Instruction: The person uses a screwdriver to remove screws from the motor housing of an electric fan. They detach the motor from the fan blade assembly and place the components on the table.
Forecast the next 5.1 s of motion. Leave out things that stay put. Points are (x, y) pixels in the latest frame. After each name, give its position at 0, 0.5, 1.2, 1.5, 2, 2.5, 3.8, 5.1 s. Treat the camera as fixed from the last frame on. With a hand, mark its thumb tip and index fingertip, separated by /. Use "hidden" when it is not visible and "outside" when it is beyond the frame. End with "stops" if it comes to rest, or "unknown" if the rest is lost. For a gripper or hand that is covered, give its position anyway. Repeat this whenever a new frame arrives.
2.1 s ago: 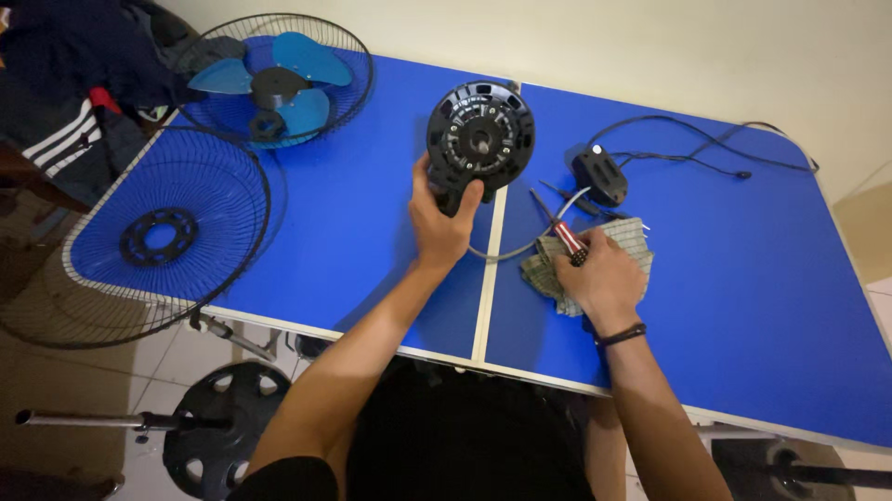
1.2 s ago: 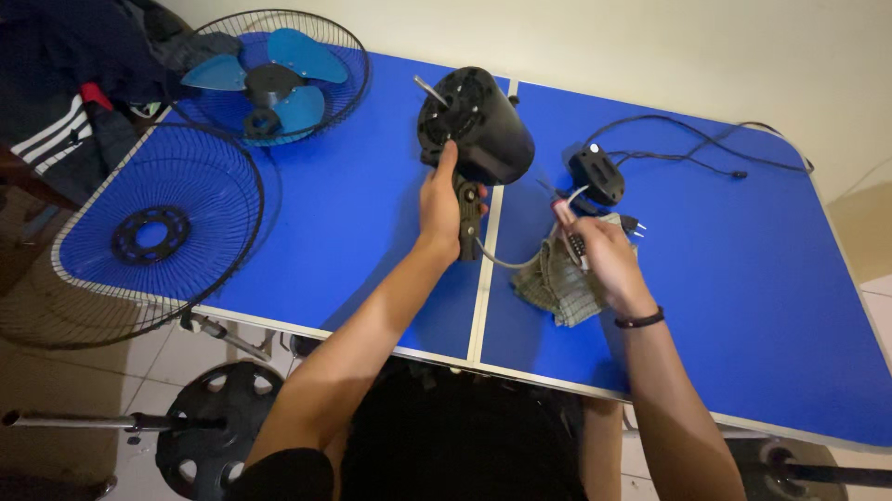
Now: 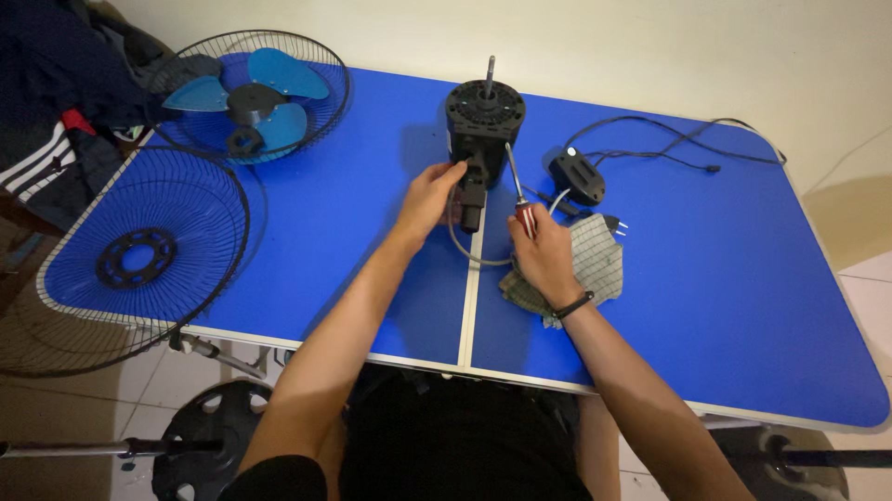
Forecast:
left hand: (459, 167)/(457, 172) (474, 192)/(474, 206) (471, 190)/(464, 205) (471, 187)/(470, 207) (468, 189)/(465, 203) (471, 190)/(467, 212) (459, 181)/(454, 199) (369, 135)/(339, 115)
right hand: (511, 217)/(523, 223) (512, 214)/(519, 213) (512, 214)/(520, 213) (510, 214)/(519, 215) (516, 219)/(526, 203) (515, 220)/(525, 204) (514, 224)/(525, 208) (521, 219)/(537, 206)

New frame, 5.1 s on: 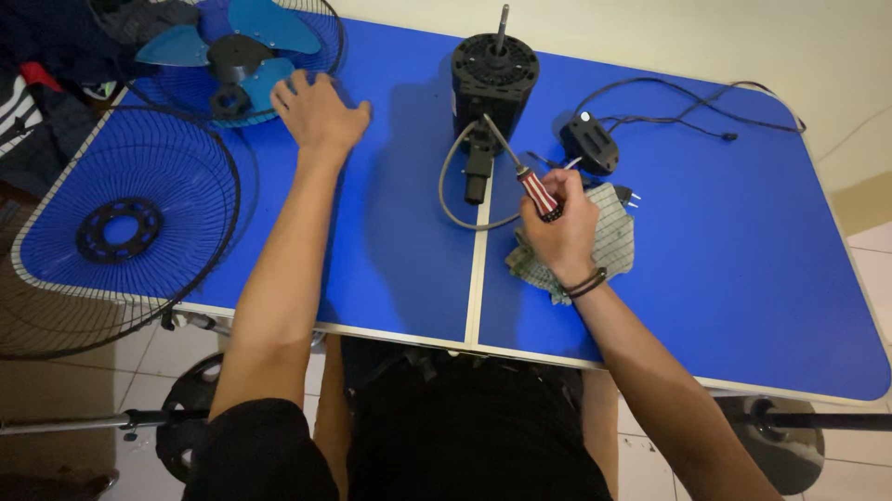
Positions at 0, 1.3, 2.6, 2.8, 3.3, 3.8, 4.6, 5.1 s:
black fan motor housing: (492, 84) (492, 84) (498, 40) stops
red-and-white handled screwdriver: (525, 175) (479, 152) (570, 85) (571, 99) (568, 114) (566, 146) (612, 147) (612, 109)
blue three-blade fan propeller: (237, 57) (323, 25) (461, 163) (462, 164) (458, 168) (446, 194) (439, 194) (452, 189)
black switch box with power cord: (590, 143) (590, 143) (590, 143) (590, 143) (590, 143) (590, 143) (639, 111) (635, 101)
left hand: (364, 102)/(330, 79) (314, 34)/(312, 38) (439, 207)/(442, 200) (456, 230)/(444, 209) (474, 193)/(455, 143) (463, 215)/(438, 175) (455, 214)/(444, 177) (475, 206)/(455, 171)
right hand: (529, 194)/(547, 180) (455, 183)/(488, 166) (564, 97)/(580, 100) (567, 112)/(572, 119) (572, 137)/(583, 121) (621, 113)/(592, 126) (596, 128)/(596, 133) (592, 113)/(600, 107)

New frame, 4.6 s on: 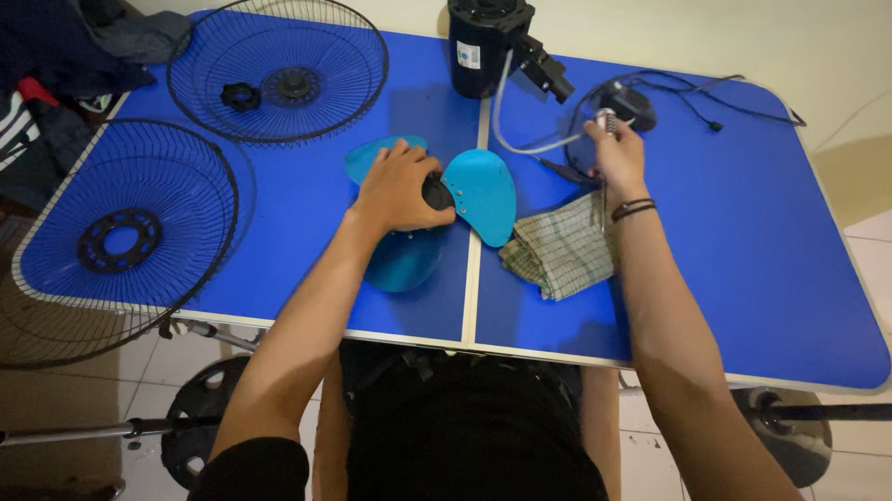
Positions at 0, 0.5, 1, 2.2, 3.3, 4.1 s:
red-and-white handled screwdriver: (605, 142) (603, 104) (520, 140) (521, 152) (511, 147) (505, 146)
left hand: (447, 214)/(435, 177) (467, 206)/(446, 171) (470, 198)/(446, 173) stops
right hand: (588, 124)/(588, 128) (583, 108)/(591, 103) (508, 130)/(562, 88) (508, 150)/(569, 102) (501, 126)/(532, 93) (518, 127)/(542, 84)

